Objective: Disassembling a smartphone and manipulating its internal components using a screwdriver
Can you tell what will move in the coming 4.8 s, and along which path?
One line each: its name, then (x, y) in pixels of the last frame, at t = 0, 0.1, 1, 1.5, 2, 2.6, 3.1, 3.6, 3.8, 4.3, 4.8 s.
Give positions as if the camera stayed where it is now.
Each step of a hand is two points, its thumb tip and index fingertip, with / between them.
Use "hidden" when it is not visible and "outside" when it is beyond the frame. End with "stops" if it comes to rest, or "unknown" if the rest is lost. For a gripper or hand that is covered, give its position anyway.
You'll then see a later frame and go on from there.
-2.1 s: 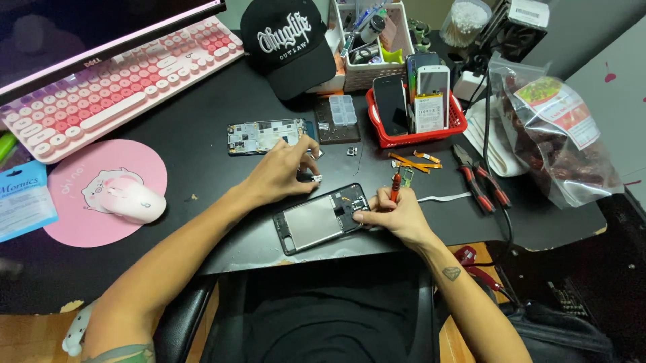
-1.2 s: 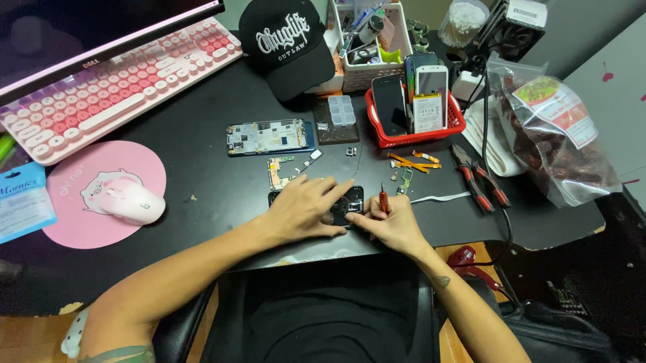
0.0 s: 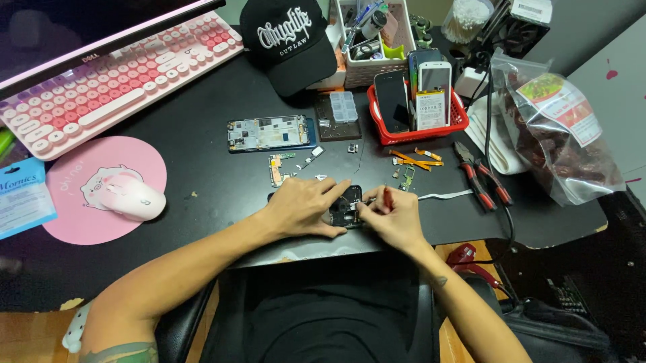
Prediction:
black smartphone frame: (315, 209) (315, 208) (308, 205) (308, 217) (302, 217) stops
red precision screwdriver: (389, 200) (396, 188) (407, 183) (407, 192) (405, 194) (415, 201) (413, 208) (414, 208) (415, 208) (409, 205) (418, 212)
small black and blue phone module: hidden hidden (364, 201) (356, 202) (355, 206) (357, 205) (357, 210) (356, 213) (356, 212) (353, 218) (355, 210)
left hand: (344, 232)/(347, 183) (343, 231)/(347, 183) (332, 231)/(336, 180) (343, 232)/(337, 189) (345, 205)/(344, 205) (343, 209)/(348, 208) (341, 211)/(347, 209) (340, 212)/(345, 212) (340, 212)/(345, 213) (343, 219)/(344, 217) (350, 211)/(354, 214)
right hand: (355, 205)/(384, 218) (364, 202)/(389, 212) (368, 200)/(402, 208) (362, 203)/(401, 214) (360, 209)/(400, 219) (365, 205)/(402, 226) (364, 210)/(401, 234) (364, 214)/(400, 235) (365, 214)/(401, 235) (359, 218)/(400, 236) (364, 211)/(403, 238)

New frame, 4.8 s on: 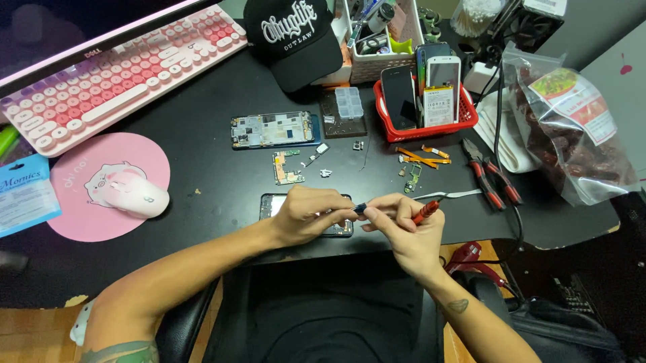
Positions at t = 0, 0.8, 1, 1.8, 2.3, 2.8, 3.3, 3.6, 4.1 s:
red precision screwdriver: (425, 212) (424, 213) (421, 203) (428, 209) (426, 215) (423, 221) (422, 226) (424, 244) (423, 219)
small black and blue phone module: (360, 209) (357, 215) (356, 217) (361, 211) (360, 216) (362, 220) (360, 222) (359, 230) (359, 207)
left hand: (355, 210)/(360, 213) (339, 215)/(350, 212) (338, 219)/(350, 215) (350, 211)/(360, 207) (346, 217)/(351, 217) (349, 217)/(357, 217) (344, 218)/(351, 220) (342, 223)/(348, 222) (354, 215)/(358, 205)
right hand: (369, 209)/(410, 238) (365, 212)/(410, 236) (363, 217)/(404, 233) (367, 213)/(409, 232) (364, 223)/(409, 237) (361, 227)/(409, 239) (363, 231)/(410, 243) (358, 237)/(409, 256) (366, 207)/(406, 238)

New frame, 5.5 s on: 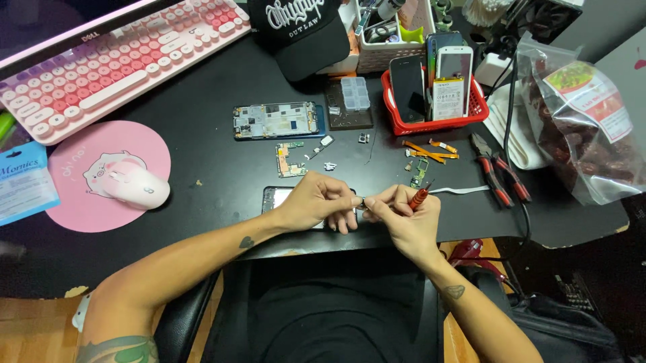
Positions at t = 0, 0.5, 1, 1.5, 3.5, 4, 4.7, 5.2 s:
black smartphone frame: (309, 210) (309, 210) (309, 210) (309, 210) (309, 210) (314, 208) (336, 201) (353, 213)
red precision screwdriver: (418, 199) (420, 194) (416, 195) (398, 214) (400, 181) (382, 192) (396, 189) (401, 187)
small black and blue phone module: (363, 204) (364, 203) (366, 206) (366, 195) (378, 139) stops
right hand: (366, 199)/(407, 221) (370, 192)/(407, 218) (369, 190)/(406, 216) (365, 199)/(395, 220) (388, 176)/(399, 197) (358, 223)/(364, 193) (369, 202)/(366, 190) (374, 199)/(377, 200)

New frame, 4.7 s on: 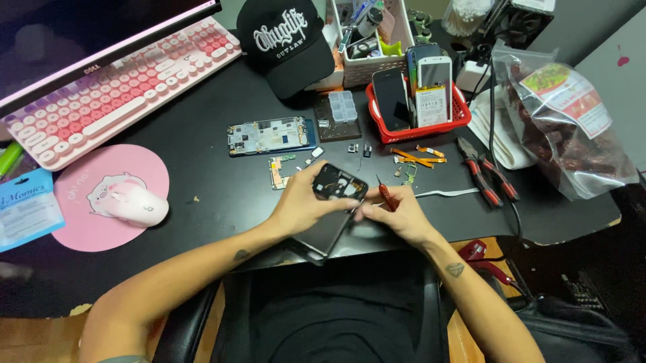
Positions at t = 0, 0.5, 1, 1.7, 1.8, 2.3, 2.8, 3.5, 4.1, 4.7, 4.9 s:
black smartphone frame: (328, 212) (346, 223) (350, 226) (349, 226) (349, 227) (349, 228) (349, 227) (346, 224) (347, 227) (343, 226) (331, 233)
red precision screwdriver: (387, 197) (392, 195) (398, 197) (400, 194) (400, 193) (400, 194) (400, 193) (372, 254) (359, 242) (356, 238) (358, 249)
left hand: (357, 209)/(345, 178) (346, 200)/(336, 208) (349, 200)/(339, 208) (335, 190)/(340, 201) (335, 190)/(341, 200) (335, 191)/(339, 201) (337, 192)/(338, 204) (337, 193)/(339, 203) (339, 195)/(341, 208) (334, 191)/(337, 207) (330, 190)/(329, 208)
right hand: (361, 211)/(357, 199) (367, 207)/(370, 208) (368, 220)/(368, 209) (373, 210)/(375, 211) (374, 210)/(374, 210) (374, 211)/(374, 211) (374, 212)/(374, 211) (358, 229)/(360, 223) (351, 222)/(359, 231) (347, 221)/(363, 236) (350, 228)/(368, 238)

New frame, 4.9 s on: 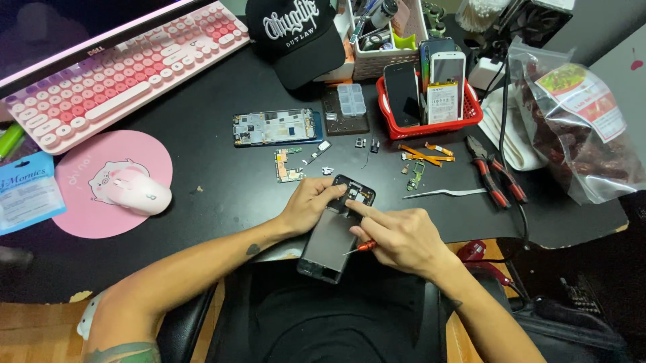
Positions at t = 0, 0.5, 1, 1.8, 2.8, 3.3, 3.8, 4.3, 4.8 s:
black smartphone frame: (336, 229) (341, 228) (334, 230) (337, 223) (346, 227) (343, 228) (342, 222) (341, 221) (341, 201)
red precision screwdriver: (365, 247) (370, 243) (364, 251) (363, 246) (412, 197) (411, 193) (407, 196) (404, 194) (414, 196)
left hand: (336, 185)/(335, 204) (339, 189)/(341, 199) (337, 189)/(338, 201) (336, 182)/(340, 193) (344, 191)/(350, 200) (338, 187)/(340, 206) (334, 178)/(331, 199) (333, 177)/(330, 196) (365, 234)/(349, 152)
right hand: (358, 225)/(376, 236) (355, 226)/(368, 246) (355, 233)/(375, 243) (353, 231)/(371, 243) (376, 195)/(373, 195) (375, 195)/(372, 202) (372, 199)/(367, 209) (370, 197)/(366, 205) (369, 195)/(370, 196)

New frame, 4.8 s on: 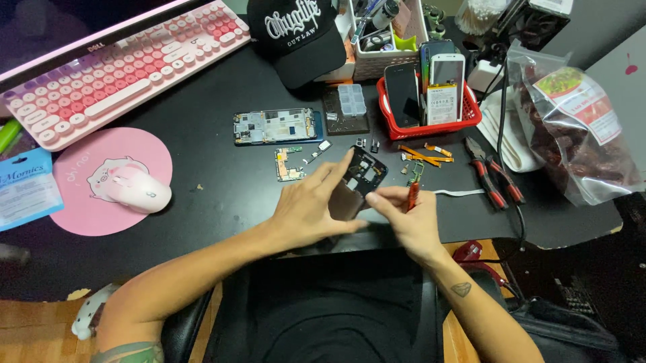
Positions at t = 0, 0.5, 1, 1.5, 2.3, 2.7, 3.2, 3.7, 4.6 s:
black smartphone frame: (341, 199) (243, 122) (271, 125) stops
red precision screwdriver: (413, 195) (385, 198) (379, 199) (378, 199) (382, 197) (391, 197) (398, 200) (418, 198) (415, 200)
green and copper phone motherboard: (289, 164) (289, 164) (289, 164) (289, 168) (341, 196) (334, 199) (345, 202) (360, 211) (359, 209)
left hand: (366, 231)/(350, 150) (249, 153)/(263, 100) (284, 147)/(285, 101) (288, 191)/(280, 156) (345, 194)/(350, 169) (347, 179)/(351, 190) (350, 181)/(355, 190) (349, 213)/(353, 210) (351, 209)/(356, 203)
right hand: (369, 193)/(370, 194) (362, 194)/(352, 203) (358, 193)/(347, 205) (357, 195)/(348, 207) (351, 206)/(351, 199) (358, 204)/(355, 198) (360, 209)/(359, 206) (382, 216)/(382, 210) (378, 217)/(375, 212)

